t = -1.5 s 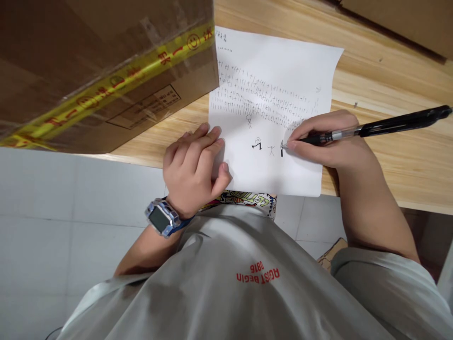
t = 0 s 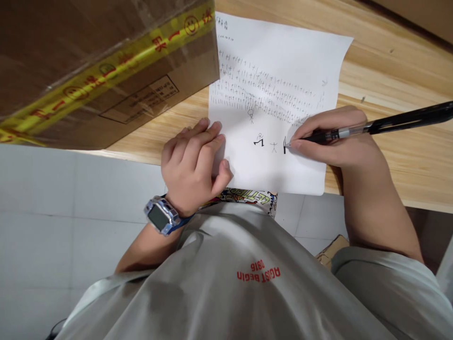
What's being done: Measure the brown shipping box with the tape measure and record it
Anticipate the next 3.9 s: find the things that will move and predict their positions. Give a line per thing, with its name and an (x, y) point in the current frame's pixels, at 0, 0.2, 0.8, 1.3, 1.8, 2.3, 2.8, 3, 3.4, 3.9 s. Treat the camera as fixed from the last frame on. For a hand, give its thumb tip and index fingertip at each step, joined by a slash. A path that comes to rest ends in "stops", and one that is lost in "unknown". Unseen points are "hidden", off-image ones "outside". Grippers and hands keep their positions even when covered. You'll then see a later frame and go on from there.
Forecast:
black gel pen: (374, 127) (374, 127) (373, 128) (373, 128) (372, 128) (373, 127) (386, 126) (378, 131) (378, 130) (379, 133)
right hand: (285, 149)/(295, 150) (287, 149)/(295, 150) (289, 149)/(295, 152) (288, 151)/(295, 153) (288, 149)/(294, 153) (288, 149)/(296, 152) (298, 139)/(304, 143) (293, 150)/(299, 148) (288, 147)/(295, 150) (287, 149)/(293, 152)

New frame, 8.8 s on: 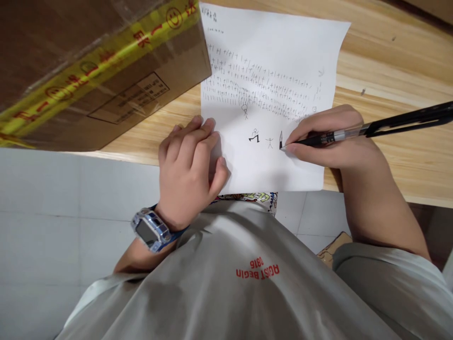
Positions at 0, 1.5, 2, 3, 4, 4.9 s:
right hand: (285, 150)/(292, 154) (285, 148)/(292, 152) (285, 149)/(292, 152) (286, 150)/(294, 153) (287, 138)/(293, 139) (287, 139)/(290, 143)

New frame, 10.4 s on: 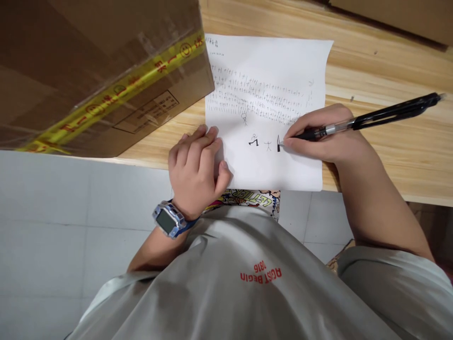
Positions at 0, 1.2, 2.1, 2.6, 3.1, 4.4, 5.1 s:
right hand: (282, 144)/(287, 147) (283, 139)/(287, 142) (283, 135)/(287, 140) (282, 139)/(286, 143) (283, 141)/(286, 145) (281, 139)/(286, 144) (283, 142)/(286, 146)

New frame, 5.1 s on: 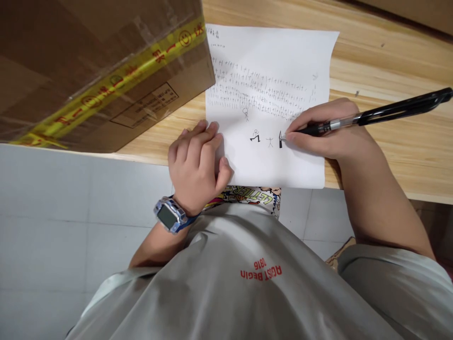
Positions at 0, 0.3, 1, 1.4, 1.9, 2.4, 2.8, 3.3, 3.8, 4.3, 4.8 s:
black gel pen: (367, 117) (368, 117) (366, 115) (366, 116) (386, 101) (369, 107) (368, 108) (367, 110) (367, 111) (367, 112) (370, 110)
right hand: (286, 138)/(289, 142) (284, 140)/(288, 143) (285, 135)/(287, 139) (284, 135)/(288, 140) (292, 129)/(296, 129) (285, 134)/(292, 136) (287, 132)/(293, 132) (285, 133)/(292, 134) (287, 135)/(290, 137) (287, 139)/(290, 141) (285, 142)/(289, 141)

